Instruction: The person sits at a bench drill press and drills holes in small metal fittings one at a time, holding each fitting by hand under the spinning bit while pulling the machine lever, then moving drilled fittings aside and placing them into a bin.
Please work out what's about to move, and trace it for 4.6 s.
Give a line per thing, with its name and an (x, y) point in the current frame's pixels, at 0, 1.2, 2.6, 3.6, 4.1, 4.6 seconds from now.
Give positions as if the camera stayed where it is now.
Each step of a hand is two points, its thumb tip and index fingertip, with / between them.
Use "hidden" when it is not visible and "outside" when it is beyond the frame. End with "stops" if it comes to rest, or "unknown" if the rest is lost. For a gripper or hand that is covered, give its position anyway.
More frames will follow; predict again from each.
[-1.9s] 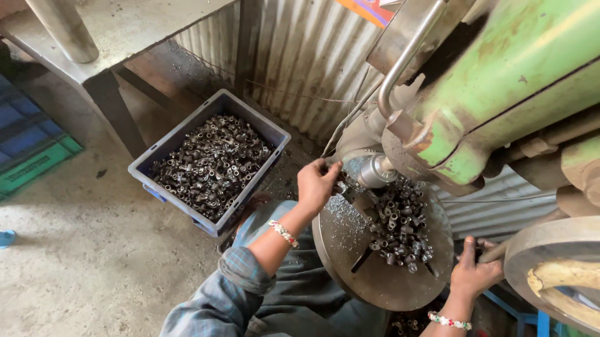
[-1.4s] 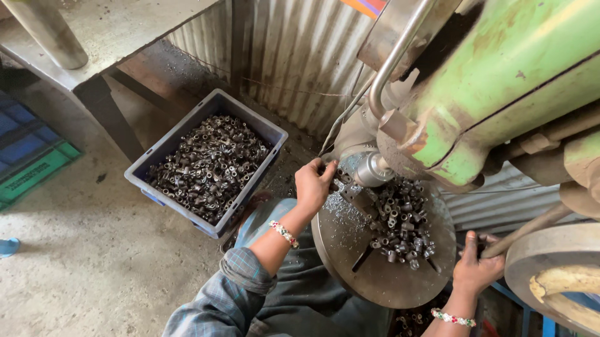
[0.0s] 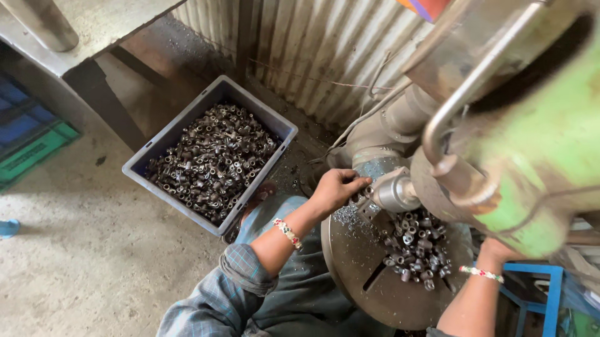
drill press feed lever: (574, 239) hidden (469, 214) (484, 220) (508, 242) (533, 266)
first handful of small metal fittings: (361, 191) (258, 156) hidden hidden hidden hidden
second handful of small metal fittings: hidden hidden (374, 254) (337, 207) (318, 182) (338, 178)
left hand: (370, 180)/(366, 187) (254, 146)/(276, 152) (372, 273)/(380, 260) (348, 221)/(348, 208) (326, 190)/(328, 178) (346, 181)/(346, 175)
right hand: (528, 200)/(539, 199) (472, 266)/(495, 261) (451, 253)/(458, 261) (453, 256)/(467, 264) (468, 267)/(481, 272) (472, 265)/(489, 278)

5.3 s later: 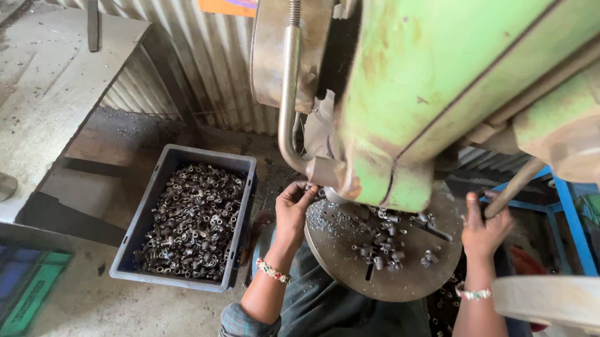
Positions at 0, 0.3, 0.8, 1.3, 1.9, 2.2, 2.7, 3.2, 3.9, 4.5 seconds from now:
drill press feed lever: (514, 187) (502, 147) (508, 179) (506, 170) (509, 139) (493, 140) hidden hidden (513, 167) (509, 174)
second handful of small metal fittings: (309, 189) (307, 189) (288, 186) (308, 192) (320, 190) (321, 186) (279, 213) hidden hidden hidden
third handful of small metal fittings: hidden hidden hidden hidden hidden hidden hidden (352, 239) (304, 198) (319, 195)
left hand: (314, 188)/(315, 185) (314, 190)/(314, 188) (282, 178)/(286, 184) (306, 177)/(305, 187) (323, 181)/(320, 193) (322, 173)/(322, 183) (276, 197)/(277, 192) (362, 246)/(353, 239) (303, 190)/(304, 186) (323, 187)/(324, 187)
right hand: (468, 191)/(477, 195) (466, 107)/(469, 118) (465, 189)/(472, 195) (460, 192)/(472, 195) (467, 105)/(472, 115) (464, 124)/(471, 134) (491, 187)/(485, 169) (495, 194)/(483, 169) (461, 190)/(470, 196) (465, 171)/(475, 180)

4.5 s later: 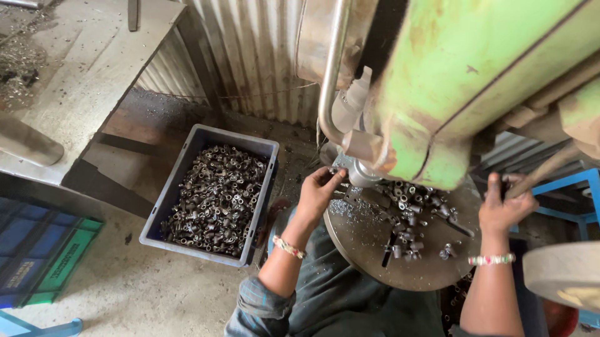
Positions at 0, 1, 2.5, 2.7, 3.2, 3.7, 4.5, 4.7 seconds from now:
drill press feed lever: (542, 171) (554, 147) (543, 126) (538, 146) hidden hidden (551, 156) (547, 168)
third handful of small metal fittings: (338, 181) (319, 178) (337, 174) (333, 173) (290, 196) hidden hidden hidden
fourth handful of small metal fittings: hidden hidden hidden hidden hidden (388, 235) (327, 187) (331, 182)
left hand: (344, 173)/(345, 173) (317, 162)/(318, 169) (337, 164)/(339, 163) (335, 161)/(336, 160) (284, 182)/(286, 178) (395, 252)/(388, 235) (323, 175)/(325, 175) (330, 171)/(330, 172)
right hand: (493, 166)/(503, 176) (505, 189)/(514, 167) (494, 115)/(512, 117) (493, 144)/(506, 140) (481, 185)/(534, 168) (508, 189)/(497, 183) (482, 185)/(493, 177) (484, 190)/(501, 190)

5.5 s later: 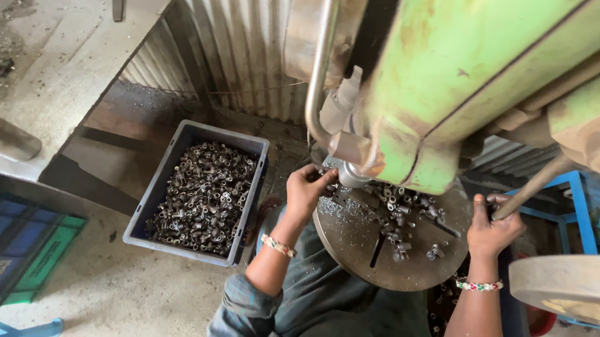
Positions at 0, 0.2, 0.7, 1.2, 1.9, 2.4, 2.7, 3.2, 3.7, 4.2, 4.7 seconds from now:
drill press feed lever: (532, 185) (532, 172) (530, 136) (535, 156) (525, 148) (524, 164) (541, 153) stops
fourth handful of small metal fittings: (328, 178) (330, 179) (327, 173) (315, 177) (329, 175) (312, 167) (255, 192) hidden hidden hidden hidden
fifth handful of small metal fittings: hidden hidden hidden hidden hidden hidden hidden (389, 223) (387, 235) (320, 211) (317, 185)
left hand: (334, 173)/(332, 176) (332, 170)/(334, 177) (328, 171)/(329, 165) (315, 163)/(313, 173) (330, 170)/(327, 173) (309, 156)/(312, 159) (238, 178)/(250, 179) (385, 236)/(395, 223) (389, 242)/(383, 231) (310, 195)/(312, 199) (325, 188)/(316, 177)
right hand: (477, 192)/(486, 202) (483, 170)/(490, 174) (479, 116)/(489, 127) (467, 187)/(474, 180) (498, 127)/(498, 134) (487, 160)/(487, 170) (500, 197)/(511, 178) (477, 195)/(493, 174) (490, 192)/(493, 173) (469, 185)/(475, 179) (491, 198)/(492, 178)

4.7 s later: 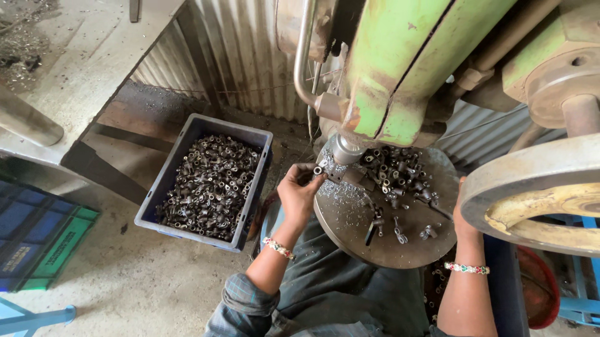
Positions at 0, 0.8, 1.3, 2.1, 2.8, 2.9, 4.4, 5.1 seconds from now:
drill press feed lever: (527, 139) (517, 154) (513, 121) (526, 135) (497, 114) (509, 116) hidden hidden
fifth handful of small metal fittings: (316, 172) (324, 162) (327, 159) (323, 162) (326, 154) (326, 153) (237, 159) hidden
left hand: (323, 174)/(315, 165) (325, 160)/(324, 162) (327, 158)/(327, 159) (324, 147)/(322, 158) (330, 146)/(329, 156) (331, 145)/(329, 154) (243, 159)/(235, 149) (373, 231)/(384, 223)
right hand: (481, 181)/(482, 162) (478, 148)/(485, 149) (477, 113)/(486, 105) (472, 172)/(474, 173) (482, 100)/(490, 103) (479, 99)/(488, 100) (466, 190)/(480, 183) (465, 193)/(476, 185)

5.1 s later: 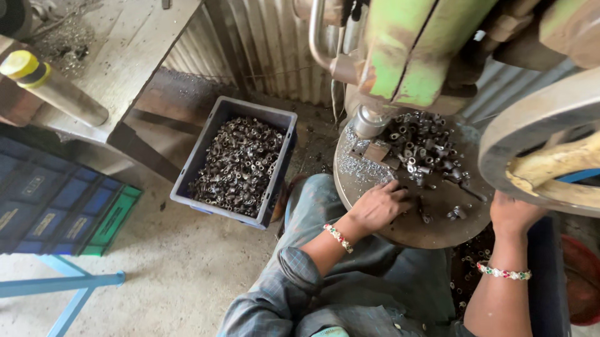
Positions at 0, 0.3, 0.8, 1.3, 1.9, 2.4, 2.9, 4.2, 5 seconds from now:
drill press feed lever: hidden hidden (583, 124) (576, 145) (578, 141) (579, 137) (573, 136) (592, 100) hidden
sixth handful of small metal fittings: (405, 195) (399, 191) (339, 144) (355, 140) (356, 141) (346, 137) (357, 140) (336, 156) (351, 156)
left hand: (398, 211)/(410, 204) (387, 209)/(399, 199) (334, 143)/(336, 138) (353, 137)/(360, 135) (355, 140)/(356, 136) (339, 127)/(339, 136) (357, 130)/(354, 141) (326, 145)/(329, 153) (339, 154)/(342, 146)
right hand: (502, 173)/(515, 165) (506, 172)/(523, 165) (508, 155)/(528, 150) (514, 157)/(534, 158) (526, 55)/(534, 61) (514, 152)/(525, 157) (516, 142)/(526, 149) (509, 139)/(525, 137) (507, 146)/(527, 126)

